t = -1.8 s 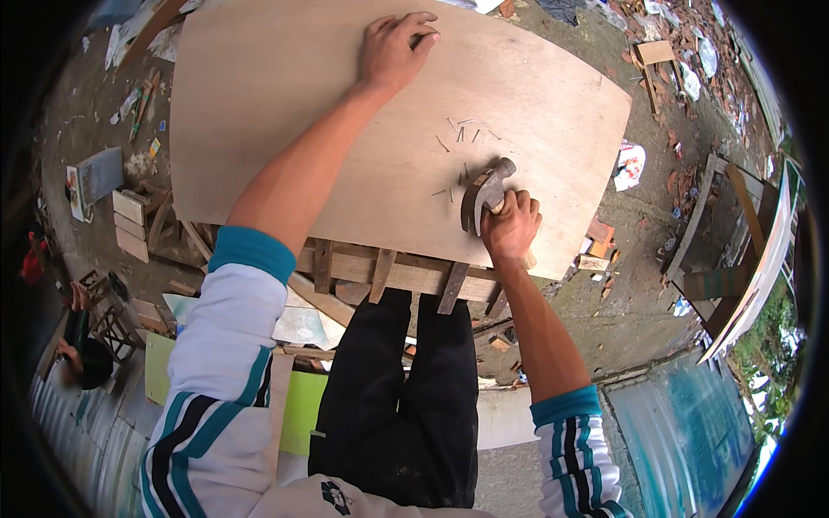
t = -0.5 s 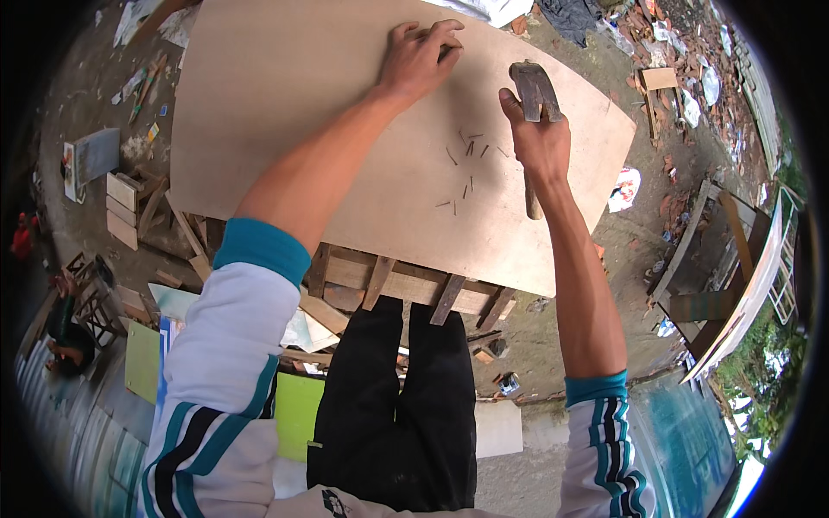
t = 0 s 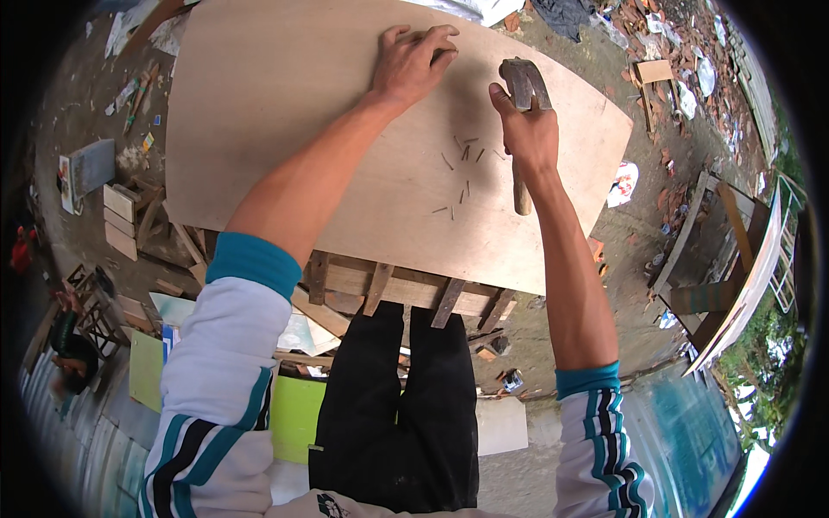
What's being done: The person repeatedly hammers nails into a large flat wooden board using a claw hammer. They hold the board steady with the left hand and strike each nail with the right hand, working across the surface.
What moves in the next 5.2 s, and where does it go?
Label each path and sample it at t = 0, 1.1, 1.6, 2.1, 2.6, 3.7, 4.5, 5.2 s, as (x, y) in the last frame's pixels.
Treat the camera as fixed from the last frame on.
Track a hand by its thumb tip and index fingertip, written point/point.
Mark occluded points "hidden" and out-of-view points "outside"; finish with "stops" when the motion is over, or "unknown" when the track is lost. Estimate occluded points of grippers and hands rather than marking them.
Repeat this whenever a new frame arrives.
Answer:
claw hammer with wooden handle: (523, 117) (494, 91) (496, 90) (511, 74) (514, 75) (485, 94) (502, 88) (498, 142)
left hand: (453, 54)/(455, 35) (446, 59)/(456, 32) (446, 56)/(451, 29) (423, 44)/(428, 28) (424, 44)/(429, 28) (425, 41)/(430, 25) (428, 42)/(418, 21) (480, 42)/(449, 34)
right hand: (491, 89)/(504, 118) (470, 75)/(482, 91) (473, 72)/(484, 101) (485, 60)/(490, 76) (487, 59)/(490, 65) (463, 80)/(474, 92) (490, 95)/(497, 96) (489, 141)/(498, 140)

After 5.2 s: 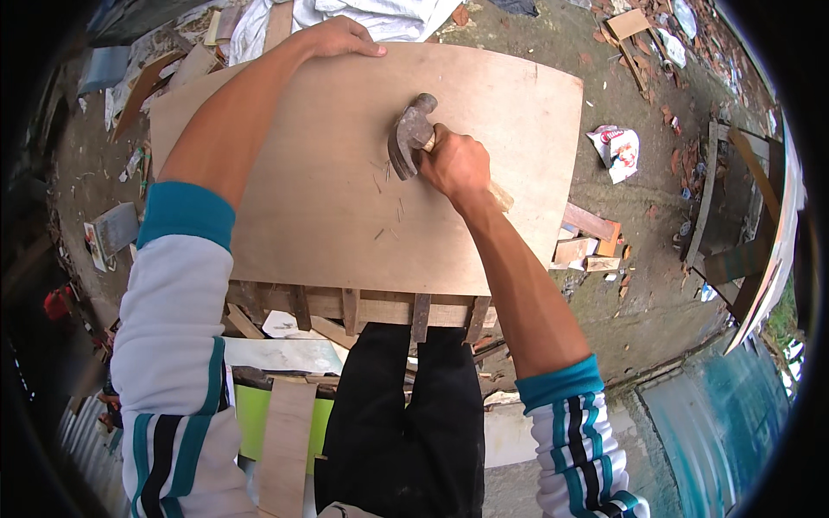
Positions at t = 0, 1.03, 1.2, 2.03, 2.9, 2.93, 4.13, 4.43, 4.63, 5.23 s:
claw hammer with wooden handle: (437, 149) (471, 140) (482, 183) (469, 218) (491, 223) (487, 226) (388, 252) (380, 246) stops
small metal nail: hidden hidden hidden (385, 148) (277, 267) (276, 266) (299, 258) (294, 252) (294, 252) (300, 257)
left hand: (388, 56)/(368, 56) (335, 193)/(328, 163) (330, 190)/(323, 164) (383, 154)/(377, 147) (279, 269)/(282, 263) (277, 269)/(280, 263) (297, 261)/(294, 252) stops
right hand: (426, 151)/(438, 146) (450, 138)/(461, 134) (461, 184)/(476, 172) (461, 220)/(470, 201) (473, 221)/(485, 199) (470, 225)/(483, 201) (371, 252)/(377, 238) stops

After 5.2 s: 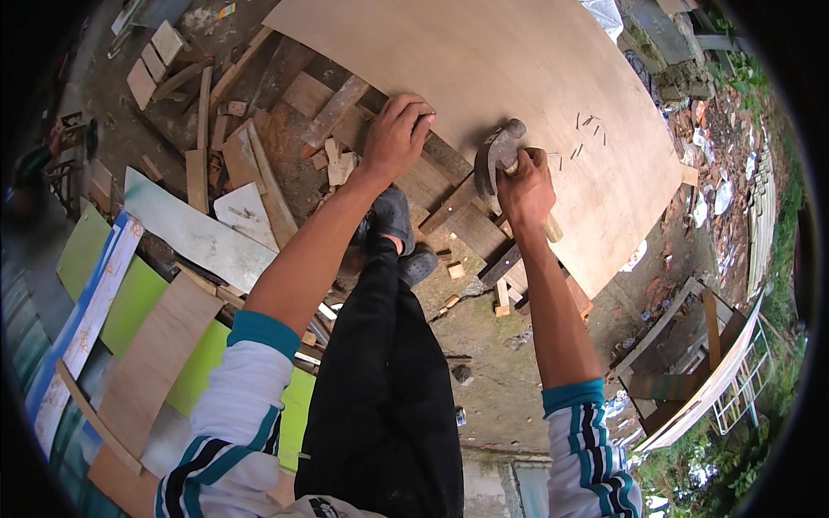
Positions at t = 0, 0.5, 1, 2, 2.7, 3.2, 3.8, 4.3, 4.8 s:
claw hammer with wooden handle: (513, 171) (506, 161) (480, 149) (484, 139) (484, 162) (471, 146) (482, 155) (471, 150) (516, 180)
left hand: (431, 118)/(428, 111) (431, 120)/(430, 112) (433, 122)/(437, 112) (431, 122)/(435, 114) (422, 52)/(396, 19) (434, 52)/(407, 19) unknown
right hand: (499, 164)/(513, 157) (475, 146)/(487, 151) (451, 137)/(453, 123) (460, 135)/(472, 139) (459, 138)/(463, 135) (454, 144)/(463, 131) (458, 151)/(468, 152) (436, 135)/(449, 140) (497, 169)/(500, 169)

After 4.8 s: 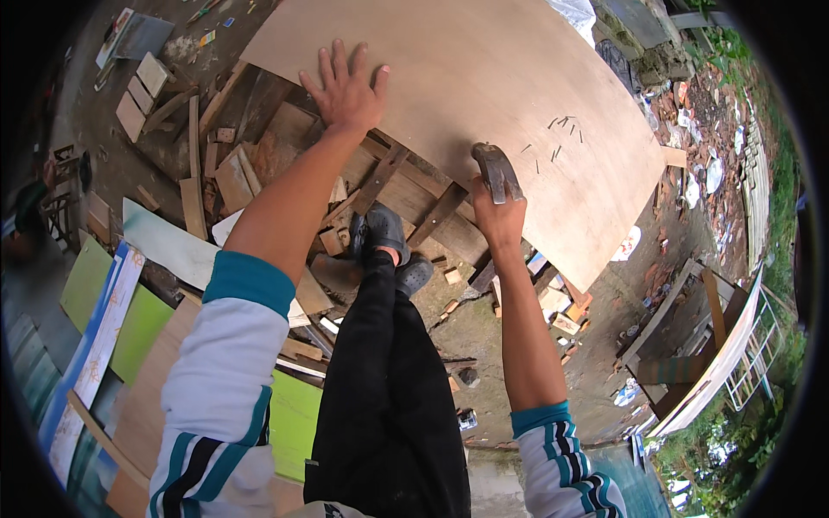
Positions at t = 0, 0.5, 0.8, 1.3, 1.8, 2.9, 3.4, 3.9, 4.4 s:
claw hammer with wooden handle: (497, 186) (537, 209) (533, 206) (533, 208) (538, 220) (547, 237) stops
small metal nail: (526, 149) (526, 149) (535, 151) (522, 139) (456, 145) (468, 66) (480, 52) (484, 47) (486, 49)
left hand: (382, 70)/(359, 43) (446, 170)/(442, 137) (519, 153)/(511, 139) (505, 145)/(503, 136) (427, 151)/(438, 154) (462, 83)/(463, 83) (476, 63)/(480, 61) (482, 59)/(488, 57) (477, 60)/(480, 57)
right hand: (477, 178)/(481, 177) (529, 206)/(542, 206) (522, 202)/(538, 202) (522, 205)/(540, 205) (528, 218)/(544, 214) (544, 228)/(554, 224) (541, 232)/(555, 222) (542, 234)/(555, 225) (542, 227)/(551, 224)

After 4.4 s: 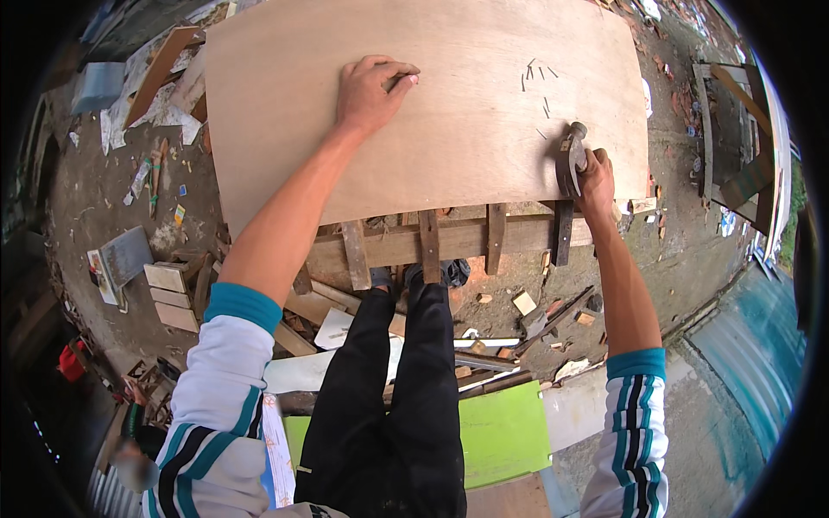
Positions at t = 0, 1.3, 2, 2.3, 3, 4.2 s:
claw hammer with wooden handle: (580, 167) (575, 171) (470, 95) (459, 95) stops
left hand: (412, 78)/(411, 72) (417, 81)/(415, 70) (418, 82)/(418, 75) (416, 85)/(421, 81) (416, 85)/(419, 79) (392, 82)/(400, 61)
right hand: (575, 166)/(580, 158) (561, 164)/(569, 160) (439, 87)/(450, 78) (428, 85)/(438, 71) (437, 91)/(454, 90) (446, 103)/(459, 85)

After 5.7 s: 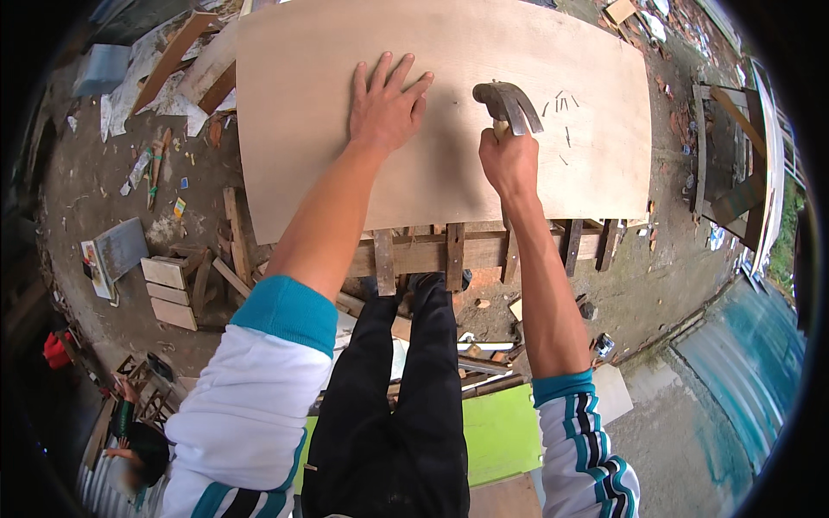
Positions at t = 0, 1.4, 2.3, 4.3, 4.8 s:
claw hammer with wooden handle: (505, 131) (489, 123) (523, 202) (540, 211) (537, 210)
left hand: (420, 96)/(429, 74) (423, 94)/(433, 72) (439, 129)/(448, 106) (450, 22)/(447, 13) (447, 17)/(443, 12)
right hand: (491, 133)/(494, 121) (473, 127)/(484, 116) (512, 202)/(524, 189) (528, 216)/(538, 196) (529, 215)/(537, 193)

